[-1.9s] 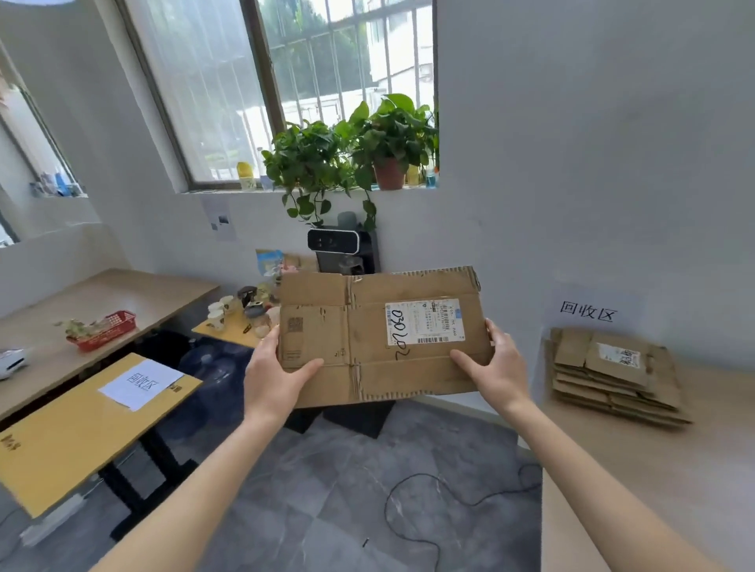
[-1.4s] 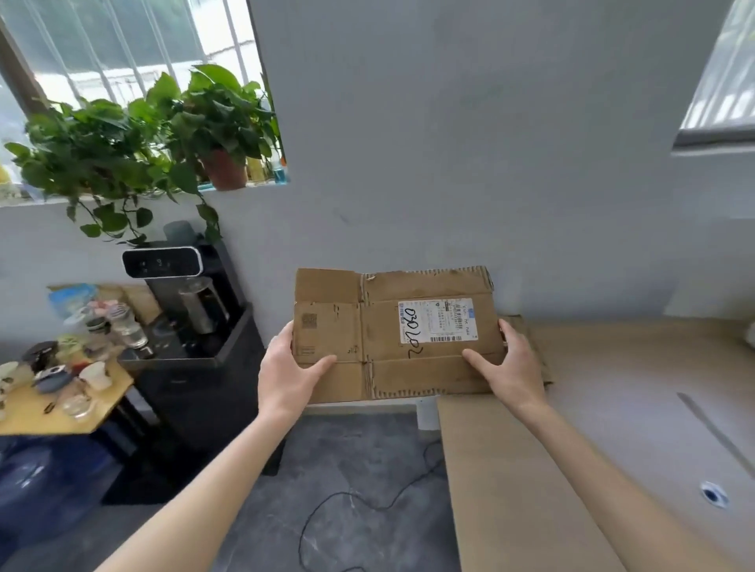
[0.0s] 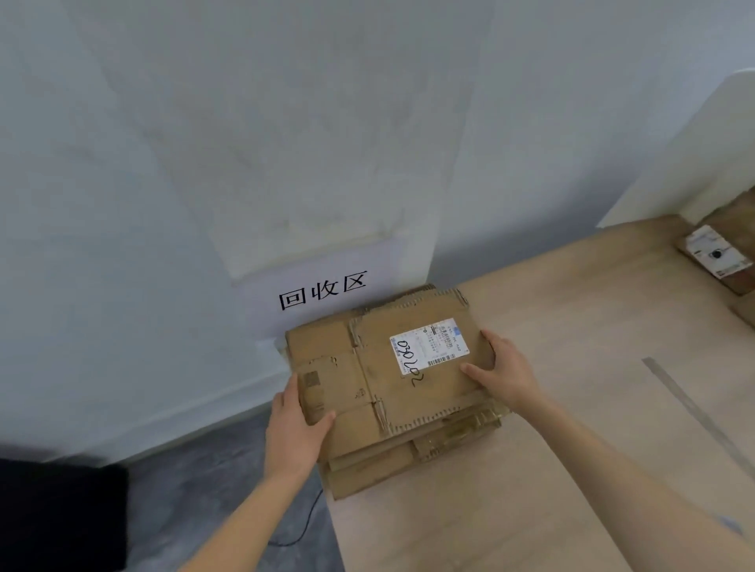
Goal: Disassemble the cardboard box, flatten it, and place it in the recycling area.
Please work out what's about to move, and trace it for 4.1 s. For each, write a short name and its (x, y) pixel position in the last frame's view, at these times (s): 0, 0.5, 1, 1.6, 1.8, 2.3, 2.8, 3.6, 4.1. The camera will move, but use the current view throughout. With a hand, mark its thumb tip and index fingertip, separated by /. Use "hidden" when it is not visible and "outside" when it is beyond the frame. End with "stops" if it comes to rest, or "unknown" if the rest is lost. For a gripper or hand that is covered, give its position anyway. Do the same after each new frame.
flattened cardboard box with white label: (393, 372) (393, 373) (400, 355) stops
left hand: (335, 411)/(311, 376) (337, 403)/(302, 368) (432, 553)/(390, 417) unknown
right hand: (462, 366)/(485, 330) (461, 368)/(484, 336) outside/(713, 462) unknown

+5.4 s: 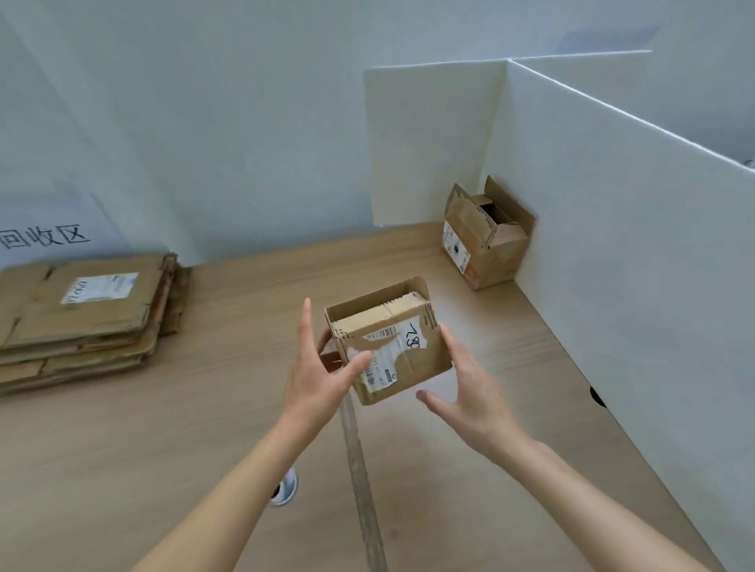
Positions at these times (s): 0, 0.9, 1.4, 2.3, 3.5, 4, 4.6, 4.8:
small cardboard box: (387, 342) outside outside outside outside outside outside outside
left hand: (373, 356)/(313, 300) outside outside outside outside outside outside outside
right hand: (417, 393)/(440, 323) outside outside outside outside outside outside outside

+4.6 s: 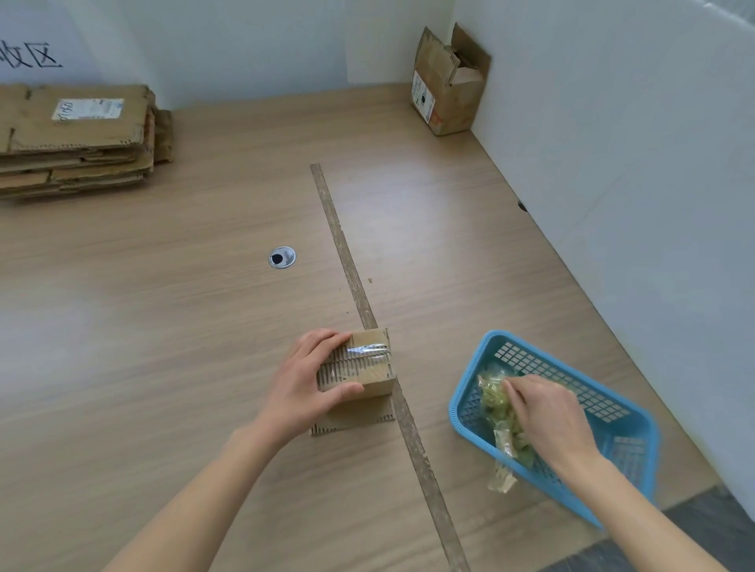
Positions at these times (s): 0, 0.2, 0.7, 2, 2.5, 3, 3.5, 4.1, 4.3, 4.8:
small cardboard box: (355, 375) (355, 376) (355, 375) (353, 378) (355, 378) (351, 386) (359, 376) (362, 385) (378, 386) (351, 377)
long strip of clear tape: (368, 350) (368, 350) (368, 350) (363, 359) (388, 360) (370, 372) (357, 353) (383, 359) (413, 332) (388, 355)
left hand: (361, 383)/(349, 334) (361, 383)/(349, 334) (361, 382)/(348, 334) (370, 390)/(348, 332) (371, 394)/(354, 333) (366, 397)/(361, 342) (365, 395)/(335, 326) (397, 419)/(349, 337) (385, 435)/(362, 351) (333, 410)/(342, 342)
right hand: (506, 384)/(510, 397) (500, 385)/(507, 387) (490, 382)/(508, 343) (388, 380)/(385, 348) (395, 356)/(392, 357) (382, 376)/(380, 370) (375, 352)/(370, 352) (385, 365)/(386, 372) (426, 302)/(430, 303) (478, 302)/(481, 272)

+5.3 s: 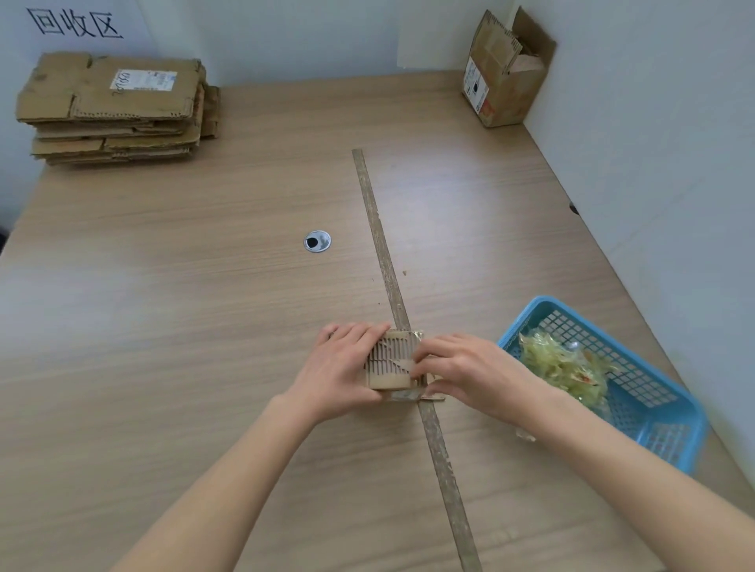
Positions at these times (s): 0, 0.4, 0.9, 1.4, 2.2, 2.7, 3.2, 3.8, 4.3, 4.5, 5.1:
small cardboard box: (395, 366) (390, 365) (373, 350) (373, 350) (376, 353) (361, 363) (365, 383) (363, 345) (377, 347) (371, 368) (371, 380)
blue plastic basket: (605, 387) (605, 387) (605, 387) (636, 389) (624, 400) stops
long strip of clear tape: (420, 360) (421, 365) (519, 343) (557, 343) hidden hidden hidden hidden hidden hidden hidden
left hand: (391, 392)/(389, 320) (386, 392)/(389, 321) (368, 376)/(365, 315) (366, 376)/(364, 314) (386, 380)/(372, 309) (351, 361)/(364, 326) (343, 346)/(348, 327) (314, 345)/(313, 294) (320, 390)/(351, 336) (341, 416)/(353, 369) (353, 371)/(324, 326)
right hand: (427, 394)/(417, 376) (423, 379)/(433, 383) (545, 373)/(532, 345) (566, 379)/(564, 373) (406, 381)/(401, 326) (383, 386)/(383, 351) (378, 421)/(401, 414) (428, 325)/(405, 300) (418, 344)/(430, 315) (419, 374)/(422, 318) (396, 370)/(413, 319)

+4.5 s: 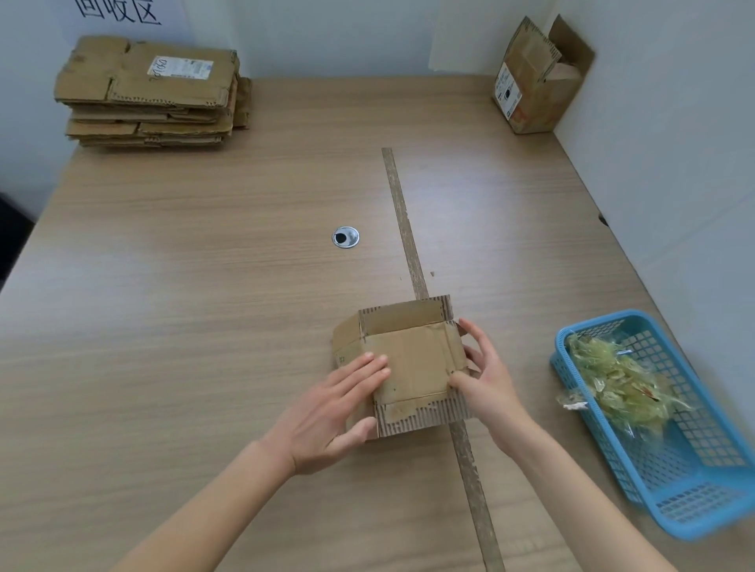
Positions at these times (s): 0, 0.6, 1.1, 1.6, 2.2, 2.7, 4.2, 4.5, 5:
small cardboard box: (403, 367) (402, 379) (434, 403) (463, 414) (473, 416) (451, 424) (447, 388) (349, 263) hidden
left hand: (373, 413)/(387, 366) (385, 368)/(354, 322) (418, 417)/(409, 350) (421, 419)/(417, 394) (431, 413)/(428, 394) (423, 404)/(428, 365) (409, 420)/(370, 352) (281, 305)/(209, 220) unknown
right hand: (451, 376)/(456, 319) (428, 371)/(447, 320) (464, 377)/(479, 340) (487, 378)/(497, 325) (500, 382)/(510, 333) (473, 409)/(492, 365) (485, 407)/(516, 363) (421, 289)/(457, 230) unknown

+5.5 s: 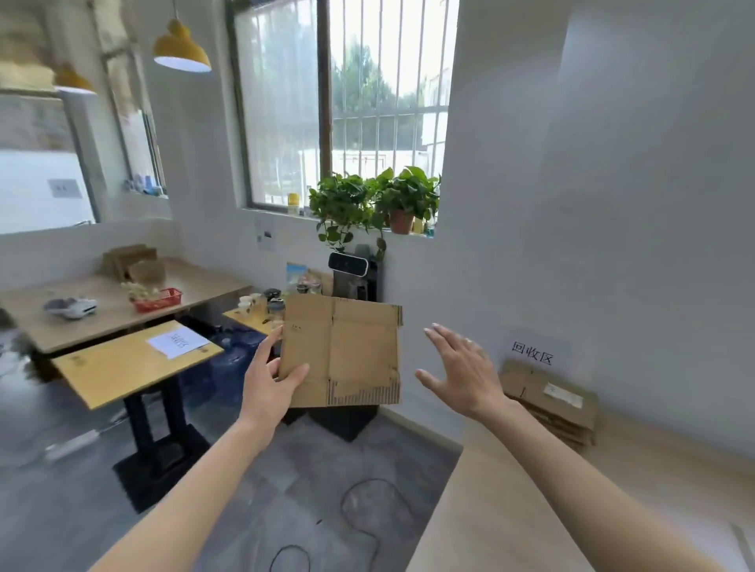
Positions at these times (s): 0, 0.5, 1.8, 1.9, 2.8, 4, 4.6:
small cardboard box: (341, 351) (293, 316) (471, 300) (476, 302) (538, 364) (529, 374) (529, 374)
left hand: (307, 366)/(282, 327) (266, 325)/(249, 298) (458, 303)/(456, 286) (464, 305)/(461, 287) (526, 366)/(519, 354) (525, 359)/(539, 346) (575, 386)/(615, 362)
right hand: (416, 368)/(429, 324) (345, 334)/(355, 309) (500, 333)/(524, 319) (505, 332)/(529, 319) (552, 382)/(565, 378) (543, 363)/(566, 357) (597, 410)/(655, 403)

